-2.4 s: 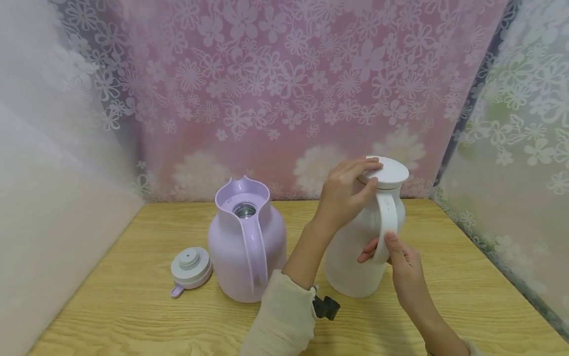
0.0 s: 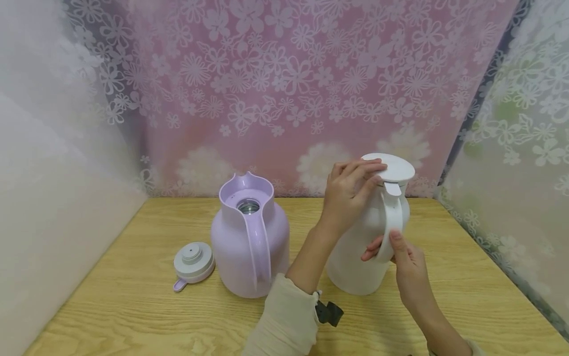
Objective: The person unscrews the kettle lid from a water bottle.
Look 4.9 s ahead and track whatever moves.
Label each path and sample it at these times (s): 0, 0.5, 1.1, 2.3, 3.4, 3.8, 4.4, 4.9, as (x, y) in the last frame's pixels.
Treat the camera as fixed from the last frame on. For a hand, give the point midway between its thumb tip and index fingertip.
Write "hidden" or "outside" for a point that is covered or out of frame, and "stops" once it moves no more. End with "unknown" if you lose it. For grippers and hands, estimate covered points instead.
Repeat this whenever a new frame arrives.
white kettle lid: (389, 169) (388, 168) (389, 169) (388, 170) (373, 152) (363, 158) (350, 173) (343, 189)
left hand: (388, 173) (395, 176) (403, 177) (392, 166) (379, 149) (368, 154) (357, 169) (351, 185)

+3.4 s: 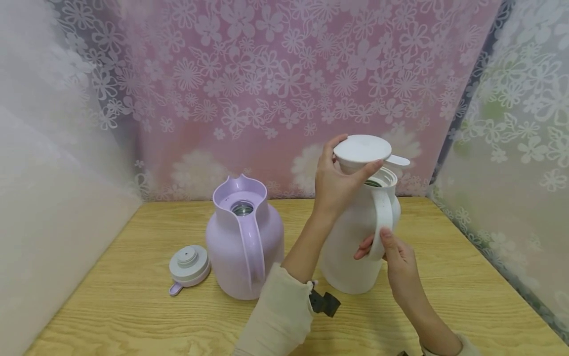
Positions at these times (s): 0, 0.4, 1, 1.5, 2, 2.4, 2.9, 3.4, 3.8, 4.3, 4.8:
white kettle lid: (363, 152) (353, 158) (340, 173) (334, 189) (332, 206) (332, 218) (331, 231) (331, 245) (329, 254) (324, 261) (318, 266)
left hand: (368, 149) (357, 155) (347, 169) (341, 185) (338, 203) (337, 214) (336, 227) (334, 241) (330, 249) (327, 254) (326, 256)

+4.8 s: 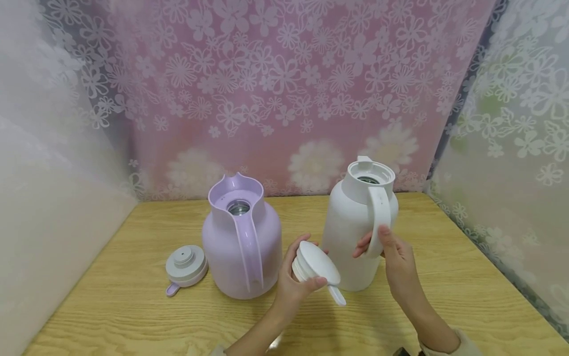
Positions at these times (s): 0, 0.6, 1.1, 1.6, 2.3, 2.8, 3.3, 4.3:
white kettle lid: (316, 264) (317, 270) (318, 272) (319, 282) (310, 289) stops
left hand: (324, 254) (327, 262) (332, 267) (328, 279) (314, 287) (313, 291) (315, 291) (323, 281)

